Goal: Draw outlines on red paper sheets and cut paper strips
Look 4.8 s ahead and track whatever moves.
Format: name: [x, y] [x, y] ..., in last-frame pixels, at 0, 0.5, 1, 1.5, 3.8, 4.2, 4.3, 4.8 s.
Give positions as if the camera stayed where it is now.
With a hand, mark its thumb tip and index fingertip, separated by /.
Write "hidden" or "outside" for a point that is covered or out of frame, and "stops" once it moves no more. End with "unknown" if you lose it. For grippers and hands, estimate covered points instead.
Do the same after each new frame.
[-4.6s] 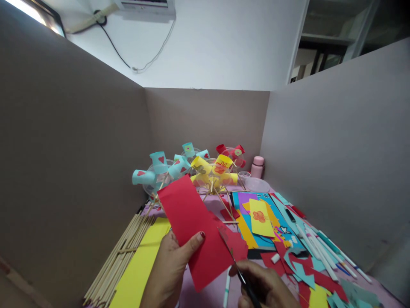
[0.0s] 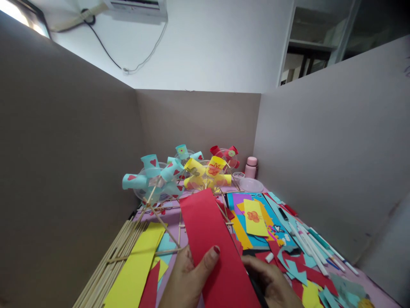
red paper strip: [217, 252] [218, 254] [221, 257] [222, 257] hidden [225, 261] stops
left hand: [220, 247]/[221, 242] [217, 249]/[218, 254] [221, 250]/[221, 253] [222, 253]/[223, 255] unknown

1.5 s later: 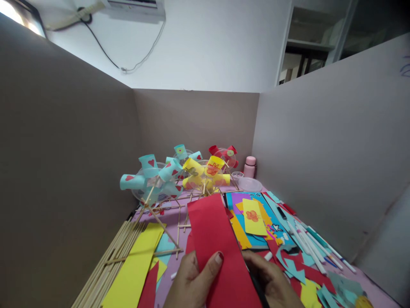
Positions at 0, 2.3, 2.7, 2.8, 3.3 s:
right hand: [231, 303]/[223, 261] [232, 306]/[223, 263] [233, 307]/[225, 257] [233, 305]/[225, 257] [235, 289]/[226, 257]

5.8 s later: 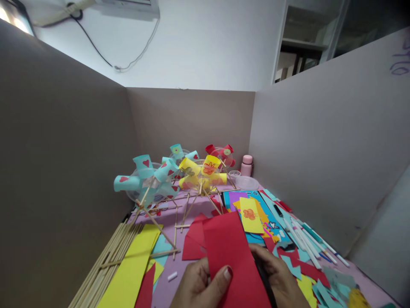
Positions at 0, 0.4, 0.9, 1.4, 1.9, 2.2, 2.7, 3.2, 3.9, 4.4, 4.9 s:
red paper strip: hidden [225, 261] [208, 249] [199, 240] [197, 238] [197, 240] [192, 234] [213, 256] outside outside outside
black-handled scissors: [264, 278] [257, 253] [249, 256] [253, 248] [253, 242] [247, 254] [258, 235] [253, 230] [254, 244] stops
right hand: [238, 272]/[228, 250] [241, 257]/[234, 246] [233, 274]/[233, 257] [237, 254]/[237, 248] [239, 247]/[239, 239] [228, 271]/[233, 250] [249, 240]/[249, 228] [253, 235]/[253, 228] [259, 284]/[264, 299] outside outside

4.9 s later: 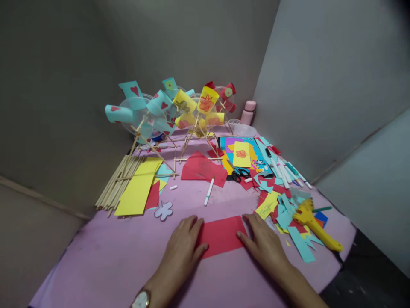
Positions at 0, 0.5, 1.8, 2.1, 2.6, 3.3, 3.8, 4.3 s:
red paper strip: [219, 237] [211, 232] [215, 206] [212, 204] [207, 201] [204, 204] [205, 195] [204, 207]
left hand: [202, 243]/[204, 222] [203, 226]/[197, 228] [193, 200]/[200, 194] [198, 189]/[199, 181] [198, 189]/[203, 186] [193, 193]/[188, 188] [200, 196]/[203, 189] [208, 210]/[201, 222]
right hand: [241, 230]/[242, 220] [234, 217]/[235, 203] [223, 193]/[218, 192] [219, 194]/[214, 196] [215, 189]/[216, 199] [208, 206]/[212, 214] [218, 193]/[216, 204] [215, 190]/[219, 174]

